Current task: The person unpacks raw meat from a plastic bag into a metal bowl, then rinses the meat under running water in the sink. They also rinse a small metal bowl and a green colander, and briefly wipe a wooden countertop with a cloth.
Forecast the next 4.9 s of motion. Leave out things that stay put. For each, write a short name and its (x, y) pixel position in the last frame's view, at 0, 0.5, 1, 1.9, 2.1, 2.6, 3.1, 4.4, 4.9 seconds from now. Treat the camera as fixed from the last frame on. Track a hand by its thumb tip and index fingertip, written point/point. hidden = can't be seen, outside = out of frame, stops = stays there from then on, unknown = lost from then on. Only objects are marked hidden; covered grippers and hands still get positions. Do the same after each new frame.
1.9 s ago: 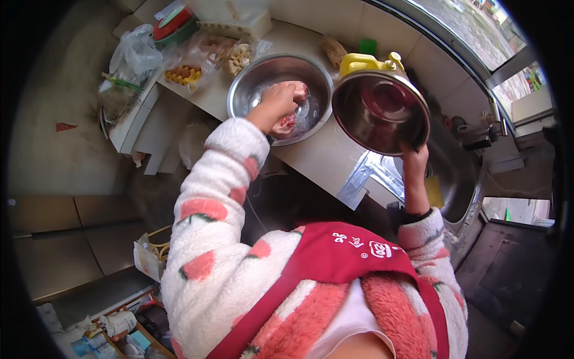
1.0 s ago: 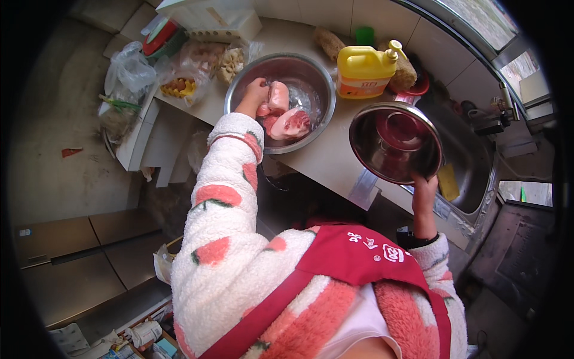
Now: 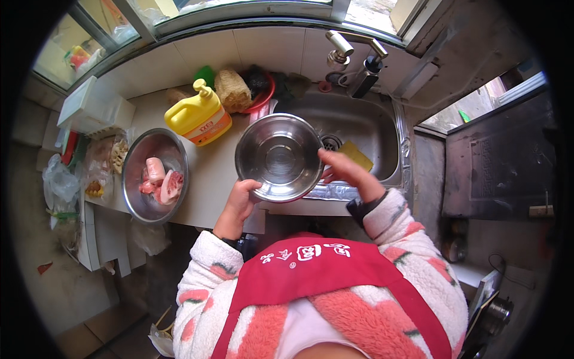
small steel bowl: (280, 158) (317, 117) (313, 103) (323, 104) (325, 104) (324, 107) (321, 108) (318, 116) (316, 129)
left hand: (257, 182)/(265, 178) (303, 133)/(301, 132) (296, 123)/(283, 119) (306, 121)/(297, 120) (308, 120)/(299, 120) (309, 120)/(299, 120) (308, 122)/(299, 122) (304, 131)/(296, 132) (302, 143)/(295, 143)
right hand: (324, 148)/(317, 156) (380, 83)/(379, 83) (381, 70)/(378, 74) (381, 73)/(376, 76) stops

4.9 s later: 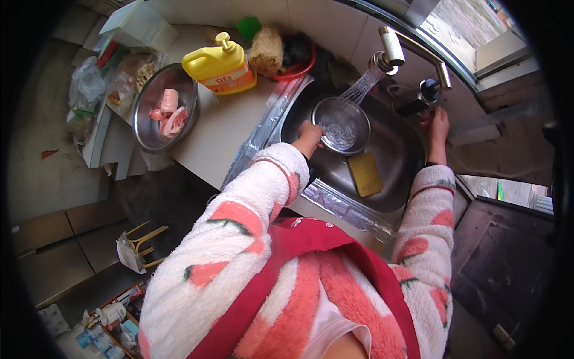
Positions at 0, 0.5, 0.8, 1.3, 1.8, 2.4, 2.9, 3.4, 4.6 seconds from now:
small steel bowl: (341, 126) (337, 129) (337, 128) (341, 137) stops
faucet lever handle: (431, 113) (431, 113) (431, 114) (436, 113) (436, 113) (436, 113) (438, 114) (417, 112) hidden
left hand: (323, 132)/(316, 129) (316, 131)/(309, 128) (320, 127)/(307, 121) (350, 77)/(354, 84) (362, 100)/(357, 96) (353, 115)/(359, 108) (332, 124)/(336, 115) (350, 91)/(350, 85) (349, 138)/(353, 125)
right hand: (438, 107)/(433, 107) (439, 109)/(433, 109) (439, 109)/(433, 108) (379, 98)/(375, 93) (363, 88)/(347, 88) (353, 95)/(345, 99) (433, 118)/(441, 111) (412, 110)/(413, 103) (359, 132)/(356, 119)

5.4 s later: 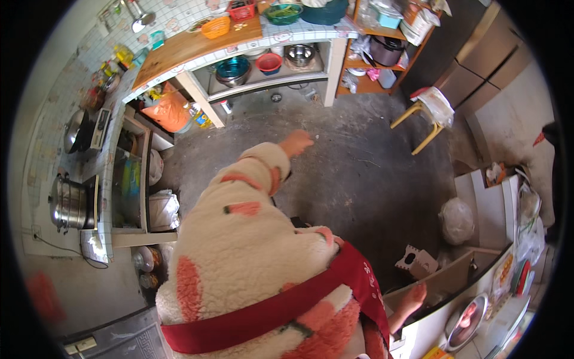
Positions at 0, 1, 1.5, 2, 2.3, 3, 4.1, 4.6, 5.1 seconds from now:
dark teal colander: (325, 9) (325, 9) (325, 9) (325, 9) (330, 7) (334, 17) (211, 37) (162, 63) (157, 62)
white cloth: (316, 3) (316, 3) (316, 3) (316, 3) (316, 3) (331, 26) (173, 97) (174, 122) (191, 74)
left hand: (312, 146)/(310, 144) (223, 215)/(224, 218) (232, 125)/(233, 126) (254, 82)/(254, 85) (252, 76)/(253, 79) (319, 16)/(325, 5) (172, 86)/(168, 87) (165, 112)/(161, 114) (179, 57)/(183, 58)
right hand: (416, 288)/(424, 284) (394, 170)/(396, 168) (357, 102)/(361, 103) (347, 8)/(353, 16) (344, 8)/(353, 13) (359, 23)/(361, 18) (239, 25)/(234, 24) (175, 52)/(180, 55) (176, 53)/(172, 64)

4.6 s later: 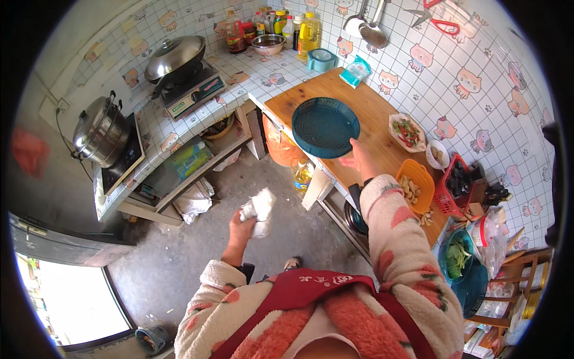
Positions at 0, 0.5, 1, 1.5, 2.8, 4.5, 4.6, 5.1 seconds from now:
white cloth: (259, 212) (331, 191) (339, 210) (289, 229) (275, 298) (345, 260) (350, 248) (437, 225)
left hand: (255, 218)/(251, 209) (335, 208)/(338, 206) (348, 241)/(349, 227) (289, 253)/(287, 242) (274, 323)/(276, 314) (321, 304)/(312, 289) (311, 308)/(300, 293) (239, 344)/(238, 338)
right hand: (351, 142)/(351, 147) (340, 192)/(320, 193) (352, 204)/(336, 205) (309, 245)/(304, 234) (277, 311)/(271, 316) (358, 260)/(348, 264) (364, 251)/(352, 257) (457, 248)/(456, 241)

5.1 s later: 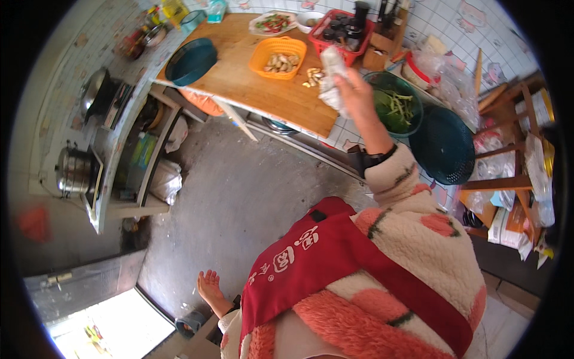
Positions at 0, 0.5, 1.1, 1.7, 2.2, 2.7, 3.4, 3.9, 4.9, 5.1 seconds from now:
left hand: (199, 275)/(201, 271) (200, 241)/(201, 237) (215, 299)/(217, 296) outside outside outside outside outside outside outside
right hand: (335, 77)/(334, 73) (490, 75)/(494, 78) (298, 85)/(300, 74) (177, 317)/(172, 318) (175, 352)/(174, 354) outside outside outside outside outside

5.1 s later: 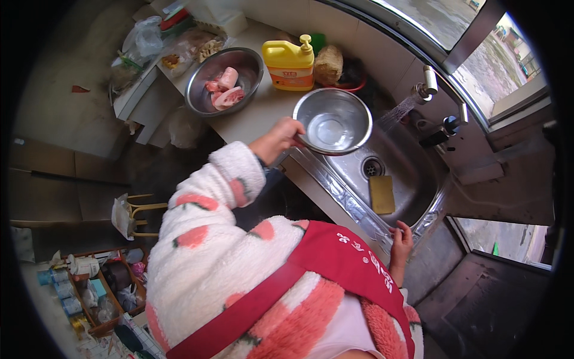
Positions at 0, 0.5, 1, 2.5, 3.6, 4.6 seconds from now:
small steel bowl: (332, 121) (205, 87) (196, 75) (364, 145) (366, 139) (366, 139)
left hand: (304, 129)/(304, 127) (185, 96)/(186, 97) (184, 84)/(179, 82) (346, 141)/(341, 140) (340, 139)/(341, 138) (345, 142)/(345, 143)
right hand: (397, 229)/(399, 222) (389, 218)/(390, 211) (385, 219)/(386, 212) (388, 258)/(391, 251) (389, 228)/(389, 221) (389, 227)/(388, 222)

